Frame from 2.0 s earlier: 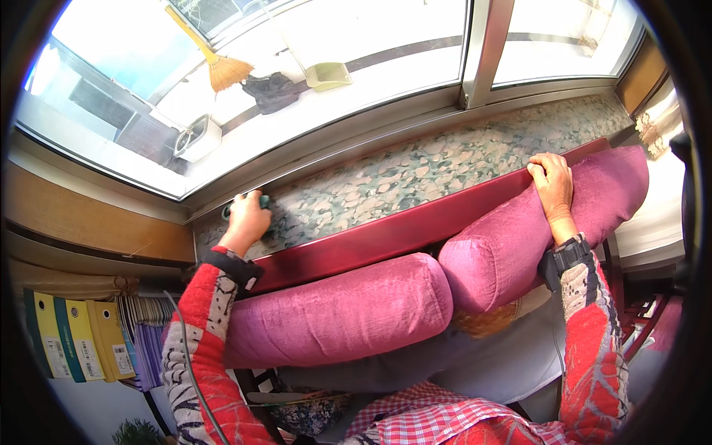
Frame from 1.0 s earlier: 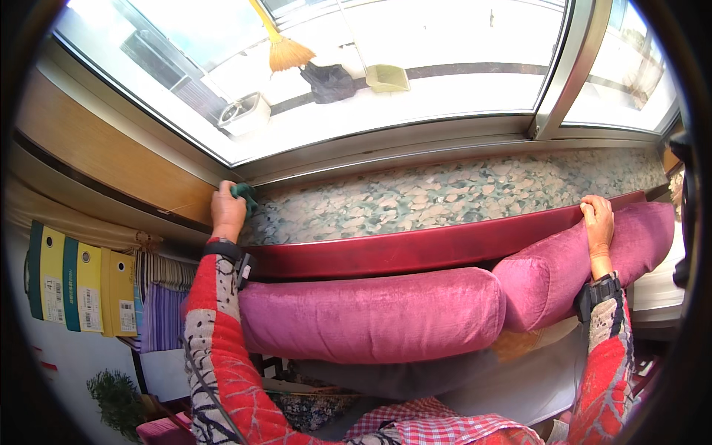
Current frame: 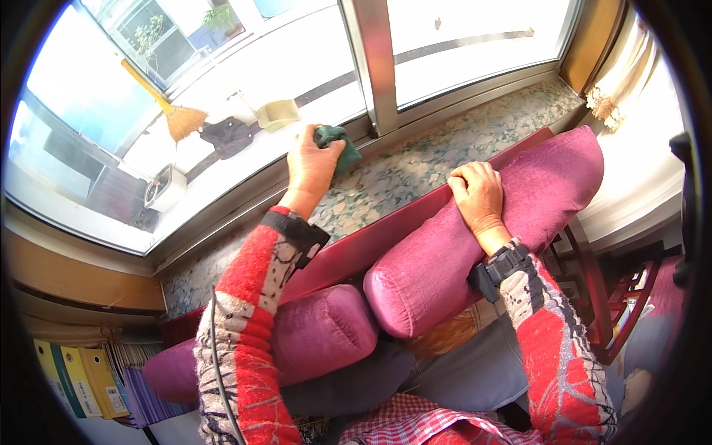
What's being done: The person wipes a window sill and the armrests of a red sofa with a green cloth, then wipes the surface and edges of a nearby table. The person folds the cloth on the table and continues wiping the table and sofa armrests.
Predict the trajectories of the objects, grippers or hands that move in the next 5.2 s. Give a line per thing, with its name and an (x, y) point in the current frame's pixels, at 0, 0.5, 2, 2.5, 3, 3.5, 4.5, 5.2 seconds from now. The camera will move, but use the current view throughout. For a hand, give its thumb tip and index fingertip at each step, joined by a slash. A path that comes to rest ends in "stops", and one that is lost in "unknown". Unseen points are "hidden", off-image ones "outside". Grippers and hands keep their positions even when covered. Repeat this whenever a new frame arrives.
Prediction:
green cloth: (338, 147) (336, 29) (56, 56) (207, 175) (179, 175) (153, 175) (26, 191) (67, 212)
left hand: (338, 144)/(321, 131) (332, 5)/(317, 2) (143, 21)/outside (214, 202)/(211, 186) unknown
right hand: (453, 178)/(456, 178) (451, 179)/(453, 180) (457, 176)/(459, 181) (463, 176)/(465, 176) (469, 176)/(471, 176) (472, 174)/(473, 173) stops

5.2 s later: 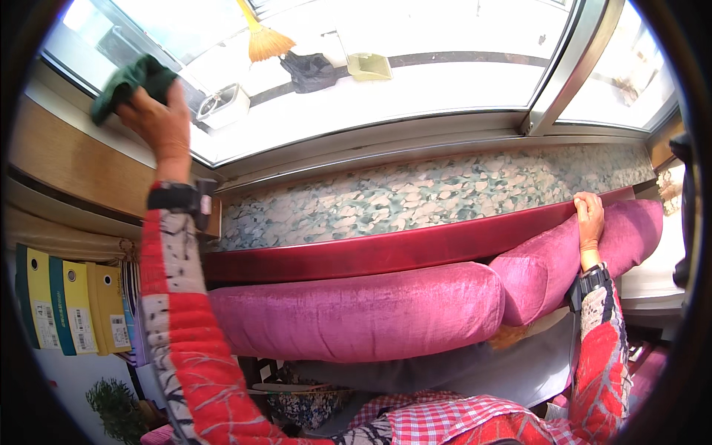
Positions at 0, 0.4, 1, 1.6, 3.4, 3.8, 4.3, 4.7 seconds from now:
green cloth: (133, 86) (167, 118) (202, 148) (415, 152) hidden (627, 133) (630, 289) (599, 285)
right hand: (579, 202)/(578, 200) (580, 201)/(578, 199) (567, 192)/(567, 197) (558, 194)/(558, 196) (491, 353)/(505, 353) (491, 351)/(503, 350) (488, 348)/(498, 347) (486, 348)/(497, 345)

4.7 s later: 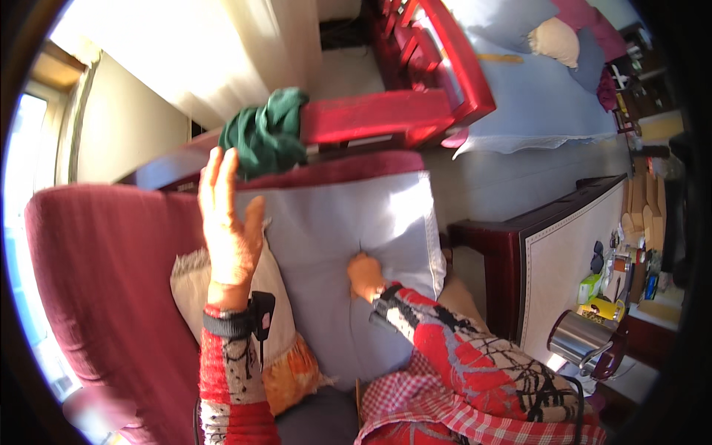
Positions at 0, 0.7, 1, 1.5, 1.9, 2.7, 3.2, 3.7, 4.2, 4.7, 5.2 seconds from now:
green cloth: (267, 135) (267, 135) (267, 135) (267, 135) (267, 135) (267, 135) (267, 135) (267, 135) (267, 135) (330, 176) (488, 317)
left hand: (252, 208)/(235, 164) (256, 302)/(227, 288) (252, 308)/(226, 297) (251, 317)/(225, 306) (248, 318)/(223, 308) (238, 324)/(214, 317) (226, 303)/(203, 296) (221, 285)/(200, 274) (231, 155)/(195, 136) (318, 201)/(318, 199) (460, 358)/(471, 361)
right hand: (357, 294)/(357, 271) (358, 296)/(360, 272) (356, 299)/(360, 275) (358, 304)/(364, 280) (356, 307)/(361, 282) (348, 303)/(349, 290) (327, 292)/(326, 282) (494, 311)/(502, 301) (459, 342)/(471, 334) (459, 335)/(471, 329) (506, 349)/(501, 326)

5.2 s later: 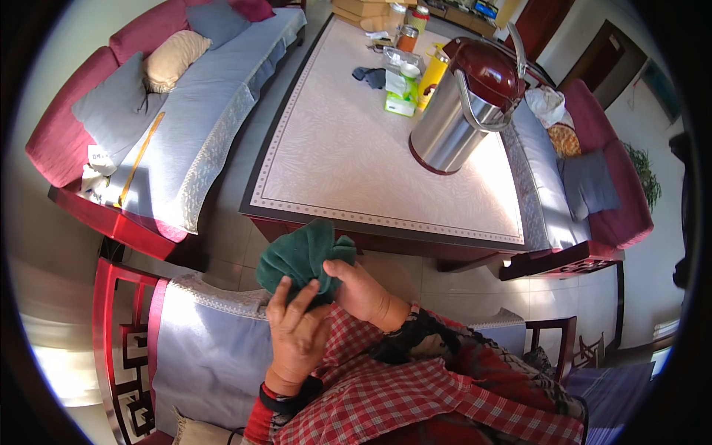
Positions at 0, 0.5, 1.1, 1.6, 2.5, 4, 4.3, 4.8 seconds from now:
green cloth: (304, 259) (353, 234) (371, 186) (349, 199) (352, 195) (365, 188) (369, 141) (362, 191)
left hand: (320, 320)/(322, 312) (354, 270)/(329, 245) (303, 168)/(301, 145) (268, 241)/(253, 236) (281, 174)/(280, 176) (261, 167)/(259, 164) (272, 163)/(270, 161) (284, 219)/(282, 217)
right hand: (327, 259)/(304, 254) (371, 227)/(342, 227) (422, 172)/(430, 157) (401, 188)/(415, 179) (407, 173)/(409, 170) (438, 135)/(438, 131) (445, 146)/(445, 139) (440, 209)/(438, 204)

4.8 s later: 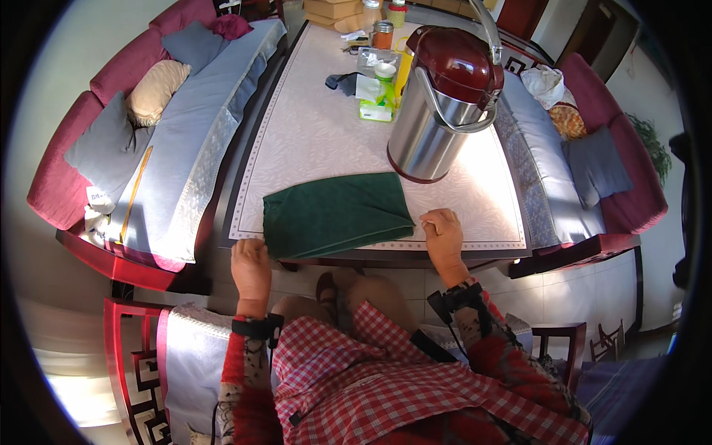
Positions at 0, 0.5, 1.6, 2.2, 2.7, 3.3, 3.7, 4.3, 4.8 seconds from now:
green cloth: (337, 214) (337, 214) (338, 214) (358, 210) (350, 210) (352, 210) (371, 204) (388, 200) (399, 183)
left hand: (263, 248)/(261, 247) (257, 212)/(251, 215) (277, 213)/(265, 216) (305, 213)/(298, 217) (312, 228)/(301, 224) (314, 231)/(305, 223) (377, 195)/(366, 185) (218, 323)/(216, 321) (209, 348)/(196, 336)
right hand: (425, 223)/(422, 218) (395, 249)/(396, 234) (391, 248)/(391, 231) (386, 250)/(388, 232) (374, 247)/(377, 223) (393, 242)/(401, 235) (428, 234)/(433, 220) (433, 231)/(438, 216) (375, 205)/(376, 180)

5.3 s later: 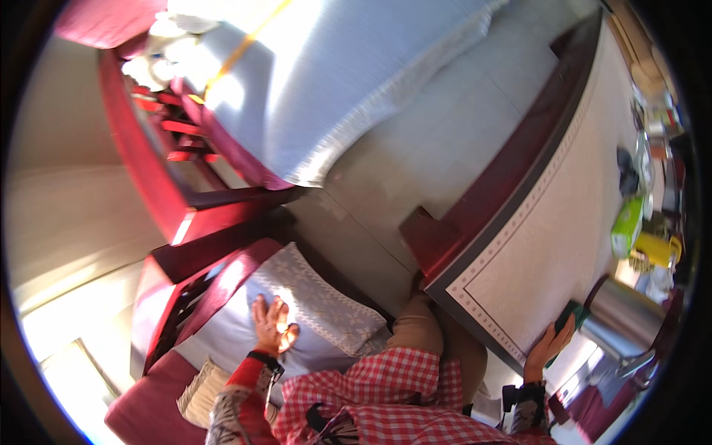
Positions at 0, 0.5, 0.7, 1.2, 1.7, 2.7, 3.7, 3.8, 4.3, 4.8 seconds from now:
green cloth: (568, 323) (566, 305) (515, 299) (269, 399) (122, 396) (153, 252) (132, 319) (133, 314) (137, 323) (161, 277)
left hand: (297, 325)/(285, 303) (313, 307)/(307, 285) (312, 306)/(308, 284) (294, 412)/(229, 402) (115, 396)/(97, 373) (178, 265)/(148, 245) (125, 327)/(127, 333) (125, 323)/(127, 329) (136, 323)/(128, 326) (177, 284)/(141, 274)
right hand: (554, 327)/(572, 315) (555, 313)/(565, 311) (524, 304)/(525, 292) (276, 418)/(261, 377) (216, 432)/(198, 400) (454, 342)/(464, 334) (447, 337)/(456, 336) (447, 339)/(455, 337) (447, 341)/(455, 338) (457, 338)/(463, 335)

